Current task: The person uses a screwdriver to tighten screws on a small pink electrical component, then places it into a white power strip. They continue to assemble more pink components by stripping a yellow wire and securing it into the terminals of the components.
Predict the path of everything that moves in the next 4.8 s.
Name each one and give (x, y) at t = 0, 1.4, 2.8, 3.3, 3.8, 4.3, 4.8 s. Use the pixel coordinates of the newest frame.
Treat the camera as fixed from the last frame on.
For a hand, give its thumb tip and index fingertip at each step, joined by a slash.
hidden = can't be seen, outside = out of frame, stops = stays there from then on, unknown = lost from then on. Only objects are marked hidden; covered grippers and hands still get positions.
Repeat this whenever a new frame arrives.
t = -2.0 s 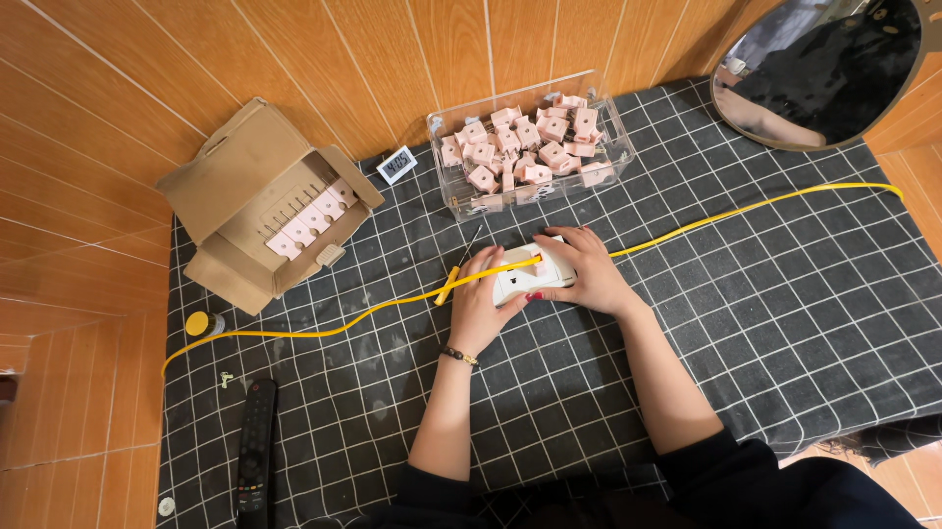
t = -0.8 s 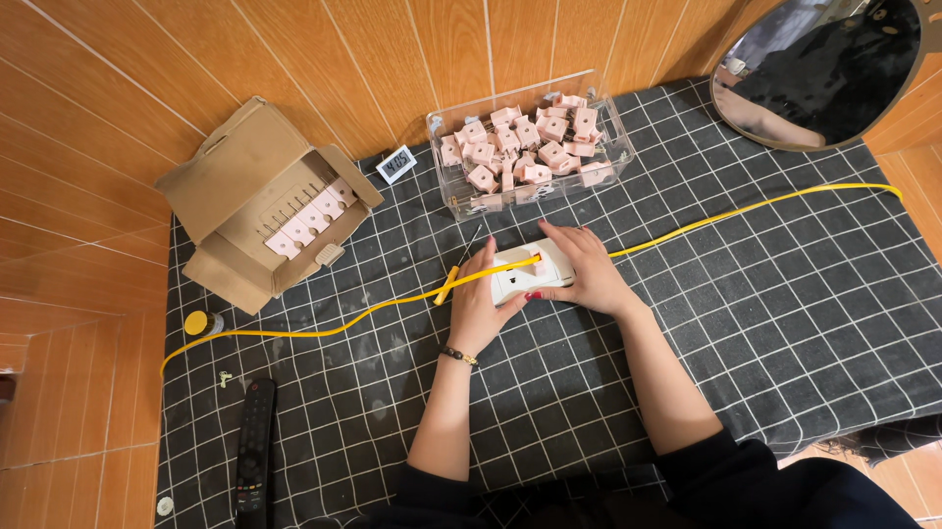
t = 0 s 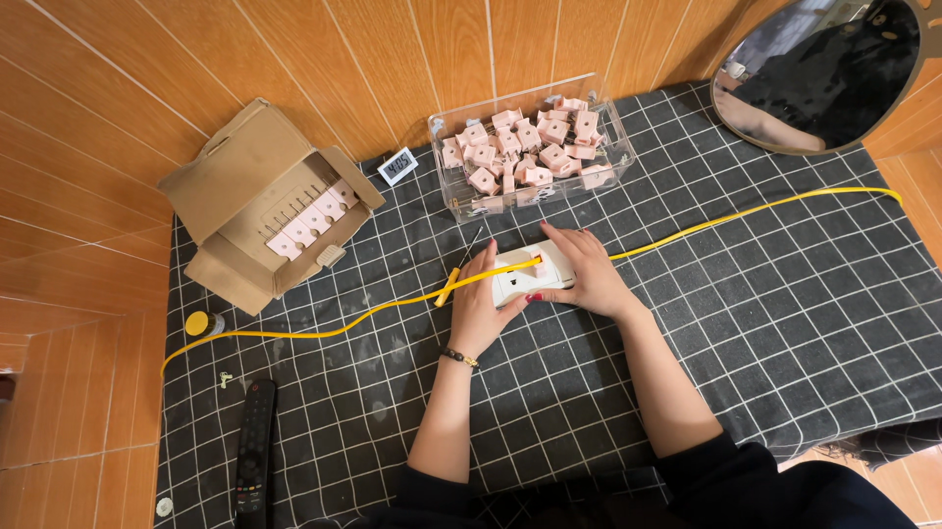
white power strip: (531, 273) (535, 274) (677, 205) stops
pink plug shell with screw hole: (540, 266) (531, 271) (524, 275) (531, 263) (534, 265) (548, 245) (549, 243)
yellow-handled screwdriver: (452, 276) (452, 276) (452, 276) (452, 276) (452, 276) (453, 272) (472, 271)
left hand: (528, 296)/(494, 242) (528, 301)/(518, 253) (523, 287)/(513, 261) (507, 279)/(522, 269) (517, 297)/(521, 283) (450, 276)/(447, 262) (458, 270)/(465, 261)
right hand: (532, 301)/(542, 224) (530, 309)/(535, 243) (644, 213)/(724, 192) (536, 253)/(527, 261) (536, 263)/(527, 250) (558, 241)/(544, 227) (560, 239)/(540, 221)

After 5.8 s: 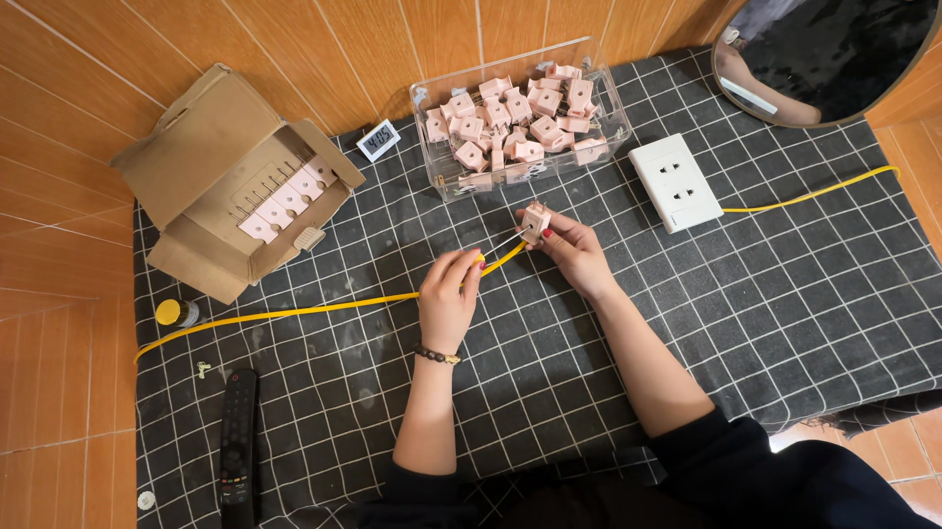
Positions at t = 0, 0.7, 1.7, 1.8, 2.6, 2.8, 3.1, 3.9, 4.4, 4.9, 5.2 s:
left hand: (478, 264)/(479, 251) (474, 267)/(480, 244) (469, 264)/(472, 243) (464, 257)/(470, 251) (472, 262)/(472, 243) (459, 253)/(469, 257) (465, 256)/(472, 250) (465, 254)/(472, 250) (460, 254)/(471, 254) (472, 256)/(476, 259) (470, 259)/(475, 249)

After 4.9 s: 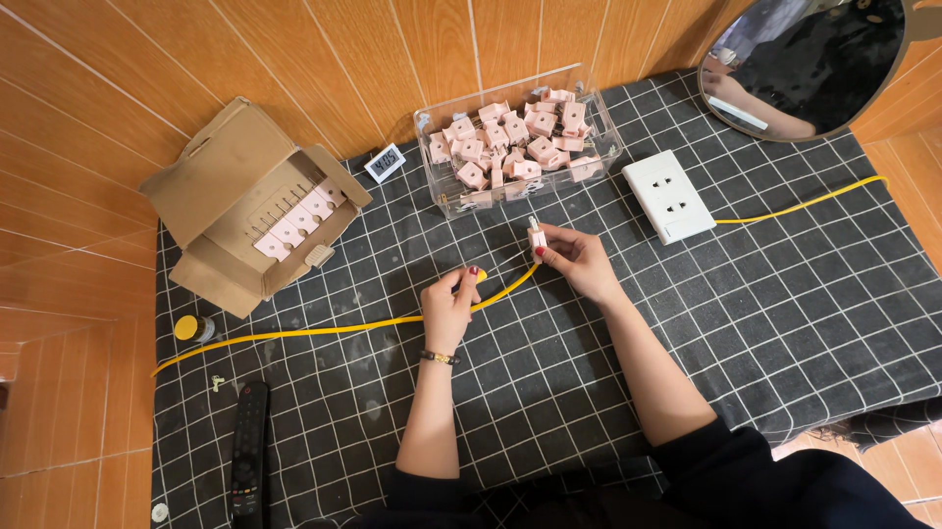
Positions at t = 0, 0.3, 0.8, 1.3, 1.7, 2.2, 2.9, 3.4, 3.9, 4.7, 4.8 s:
pink plug shell with screw hole: (537, 242) (539, 243) (539, 244) (547, 242) (551, 235) (555, 223) (570, 224) (604, 226) stops
pink plug shell half: hidden hidden hidden (539, 242) (531, 238) (578, 211) stops
yellow-handled screwdriver: (480, 275) (479, 272) (478, 273) (486, 284) (487, 289) (485, 289) (486, 291) (495, 301) (488, 284) (482, 277) (482, 278)
metal plug prong: hidden hidden hidden hidden hidden (528, 210) (528, 210) (541, 227) (535, 235) (534, 244) (534, 245)
left hand: (473, 269)/(478, 272) (472, 272)/(477, 263) (479, 272)/(478, 264) (501, 294)/(490, 278) (488, 294)/(487, 284) (485, 292)/(485, 281) (489, 289)/(488, 280) (498, 297)/(497, 291) (492, 282)/(489, 261) (483, 276)/(481, 269) (482, 276)/(480, 269)
right hand: (532, 251)/(534, 224) (532, 253)/(533, 226) (533, 253)/(535, 227) (534, 252)/(537, 224) (545, 241)/(542, 220) (556, 235)/(565, 206) (533, 261)/(535, 227) (542, 238)/(535, 235) (549, 234)/(548, 226) (545, 242)/(538, 233) (543, 242)/(536, 235)

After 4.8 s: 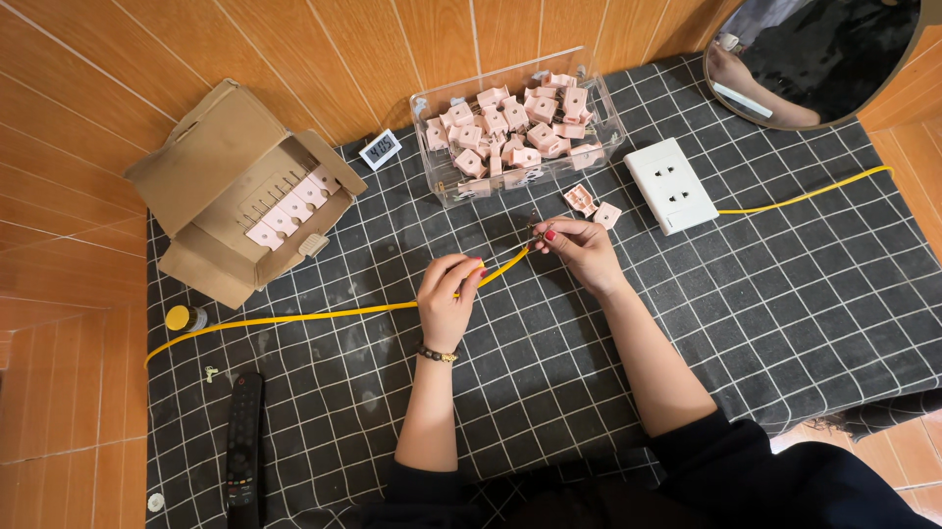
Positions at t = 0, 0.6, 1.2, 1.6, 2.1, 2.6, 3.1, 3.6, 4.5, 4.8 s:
yellow-handled screwdriver: (481, 269) (483, 267) (476, 265) (476, 273) (489, 291) (494, 296) (489, 283) (479, 265) stops
left hand: (481, 267)/(480, 259) (475, 266)/(482, 257) (474, 268)/(476, 250) (476, 269)/(475, 275) (497, 282)/(492, 276) (500, 289)/(497, 281) (510, 289)/(493, 262) (481, 268)/(479, 255) stops
right hand: (544, 232)/(537, 225) (544, 231)/(540, 228) (539, 234)/(534, 231) (538, 235)/(533, 230) (546, 229)/(542, 220) (547, 226)/(545, 206) (546, 232)/(539, 226) stops

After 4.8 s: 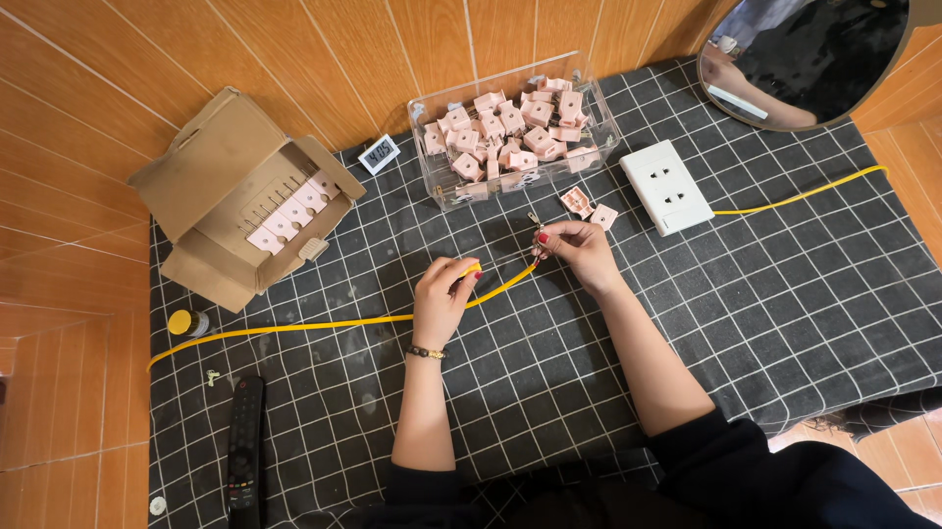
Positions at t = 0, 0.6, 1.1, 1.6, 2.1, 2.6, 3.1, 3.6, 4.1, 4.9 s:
yellow-handled screwdriver: (475, 269) (473, 269) (472, 268) (472, 268) (473, 268) (477, 274) (490, 291) (491, 295) (459, 276) (495, 303)
yellow cable: (350, 323) (352, 322) (352, 323) (350, 322) (349, 321) (350, 321) (349, 317) (350, 320) (325, 310) (326, 310)
metal plug prong: (539, 248) (538, 249) (536, 249) (536, 250) (536, 249) (536, 249) (540, 244) (542, 244) (530, 257) (510, 276)
left hand: (475, 272)/(476, 260) (475, 272)/(474, 260) (473, 273)/(475, 256) (470, 271)/(470, 251) (470, 269)/(476, 261) (473, 264)/(480, 278) (493, 292)/(492, 282) (493, 292)/(494, 280) (464, 265)/(461, 256) (499, 278)/(508, 267)
right hand: (537, 236)/(535, 231) (535, 237)/(534, 232) (534, 237)/(533, 232) (534, 238)/(533, 233) (534, 239)/(533, 232) (536, 238)/(534, 231) (546, 225)/(539, 229) (544, 232)/(540, 237) (528, 245)/(524, 242) (509, 280)/(503, 266)

